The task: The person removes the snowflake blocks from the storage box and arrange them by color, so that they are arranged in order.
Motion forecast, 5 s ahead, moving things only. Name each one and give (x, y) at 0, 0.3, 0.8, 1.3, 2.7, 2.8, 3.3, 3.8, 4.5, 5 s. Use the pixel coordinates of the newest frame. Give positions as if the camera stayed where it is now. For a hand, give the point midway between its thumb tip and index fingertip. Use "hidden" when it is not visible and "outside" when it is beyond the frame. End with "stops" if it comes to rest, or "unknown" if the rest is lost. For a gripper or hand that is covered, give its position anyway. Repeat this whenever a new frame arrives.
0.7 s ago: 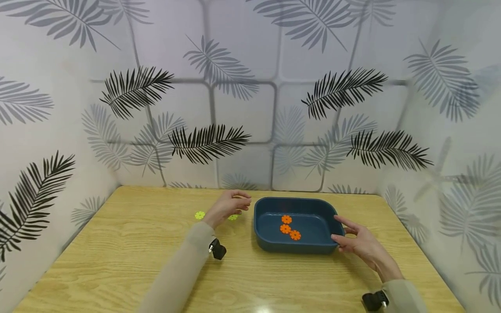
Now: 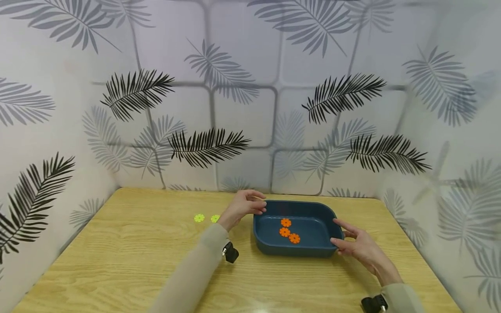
orange snowflake block: (294, 238) (294, 238) (294, 238) (294, 238) (295, 227) (295, 222) (289, 216) (267, 208) (254, 211) (237, 216)
left hand: (267, 197) (278, 202) (287, 208) (293, 224) (296, 220) (295, 216) (289, 210) (271, 203) (258, 205) (242, 212)

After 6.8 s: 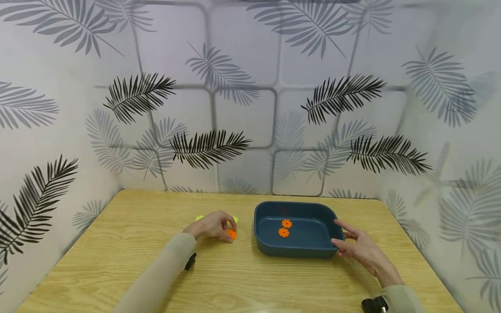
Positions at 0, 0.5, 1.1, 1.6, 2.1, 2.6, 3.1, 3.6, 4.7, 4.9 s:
left hand: (237, 230) (237, 230) (247, 214) (264, 207) (280, 208) (289, 213) (286, 225) (286, 228) (289, 228) (290, 222)

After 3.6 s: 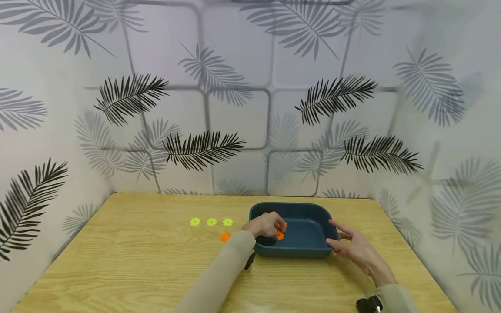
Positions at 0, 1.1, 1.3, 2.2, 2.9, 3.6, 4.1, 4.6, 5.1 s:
orange snowflake block: (279, 236) (283, 233) (284, 228) (271, 216) (253, 214) (232, 218) (219, 223) (212, 232) (212, 236)
left hand: (280, 229) (284, 229) (284, 223) (276, 212) (257, 207) (236, 211) (226, 216) (217, 224) (218, 229)

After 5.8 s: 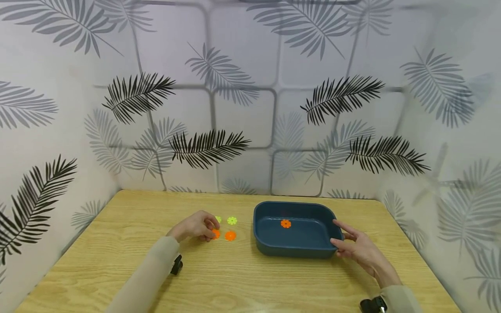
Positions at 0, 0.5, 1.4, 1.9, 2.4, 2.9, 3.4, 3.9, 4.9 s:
left hand: (221, 227) (228, 216) (260, 206) (269, 202) (284, 207) (287, 212) (285, 217) (288, 225) (292, 220)

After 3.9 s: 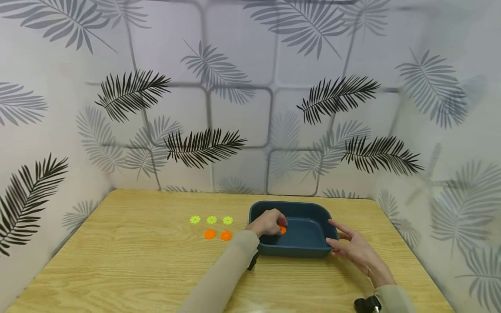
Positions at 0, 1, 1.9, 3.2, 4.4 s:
orange snowflake block: (283, 230) (285, 223) (278, 215) (219, 215) (189, 229)
left hand: (284, 225) (288, 219) (281, 209) (225, 208) (196, 220)

